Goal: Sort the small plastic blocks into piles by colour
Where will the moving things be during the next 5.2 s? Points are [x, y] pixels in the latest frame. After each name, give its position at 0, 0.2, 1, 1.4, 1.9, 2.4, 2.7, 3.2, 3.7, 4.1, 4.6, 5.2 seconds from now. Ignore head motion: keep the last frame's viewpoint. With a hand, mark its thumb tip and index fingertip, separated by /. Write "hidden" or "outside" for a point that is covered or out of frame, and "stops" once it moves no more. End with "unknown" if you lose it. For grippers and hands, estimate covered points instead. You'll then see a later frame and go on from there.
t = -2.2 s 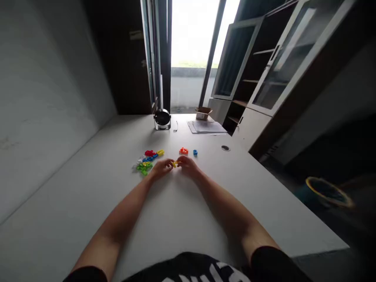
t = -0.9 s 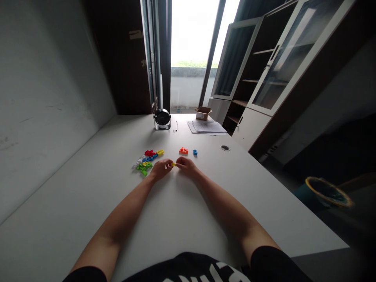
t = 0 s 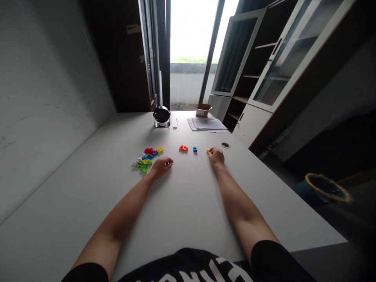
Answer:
yellow plastic block: [159, 151] [159, 151] [159, 151] [162, 155] [165, 159] [169, 162] [171, 163] [171, 161] [174, 160] [174, 161] [176, 160] [177, 158]
left hand: [171, 164]/[173, 164] [171, 164]/[173, 164] [166, 160]/[167, 159] [166, 161]/[166, 157] [166, 159]/[168, 157] [164, 163]/[171, 160] [168, 165]/[171, 160] [169, 164]/[171, 161] [171, 163]/[173, 160] [171, 163]/[175, 161] [173, 163]/[175, 160] [171, 162]/[174, 158]
right hand: [210, 152]/[210, 152] [210, 152]/[210, 151] [211, 152]/[209, 150] [198, 153]/[196, 151] [180, 162]/[178, 162] [180, 162]/[178, 163] [180, 162]/[178, 163] [180, 162]/[178, 163] [177, 157]/[177, 165] [176, 159]/[176, 165] [178, 156]/[176, 162] [180, 156]/[179, 158]

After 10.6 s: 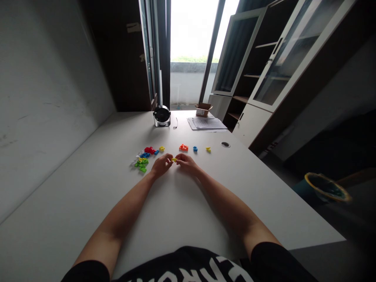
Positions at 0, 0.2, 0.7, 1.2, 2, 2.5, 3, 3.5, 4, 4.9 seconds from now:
yellow plastic block: [175, 160] [177, 156] [215, 147] stops
left hand: [172, 162]/[173, 159] [171, 162]/[173, 157] [171, 162]/[174, 157] [171, 162]/[175, 158] [172, 162]/[175, 160] [171, 162]/[174, 161] [164, 157]/[166, 157] [163, 159]/[163, 157] [164, 160]/[165, 159] [159, 155]/[158, 150]
right hand: [176, 161]/[176, 160] [179, 157]/[180, 155] [216, 149]/[217, 148] [213, 151]/[214, 148] [211, 151]/[213, 149] [212, 150]/[213, 148] [200, 151]/[198, 151] [180, 161]/[178, 160] stops

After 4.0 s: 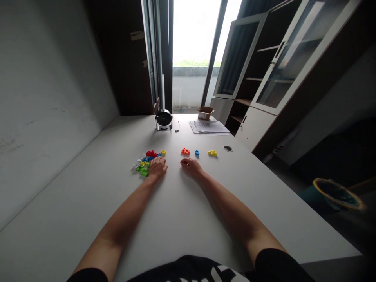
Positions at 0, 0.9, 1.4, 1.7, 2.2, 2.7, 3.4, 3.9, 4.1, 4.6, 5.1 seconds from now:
red plastic block: [153, 154] [157, 159] [158, 160] [159, 159] [172, 163] [174, 165] [177, 166] [175, 167] [176, 167] stops
left hand: [166, 164]/[166, 163] [160, 159]/[159, 155] [160, 160]/[160, 158] [160, 160]/[163, 156] [171, 165]/[176, 160] [174, 166]/[177, 160] [175, 168]/[178, 161] [175, 168]/[178, 162] [174, 168]/[177, 160] [172, 167]/[176, 159] [173, 168]/[176, 164]

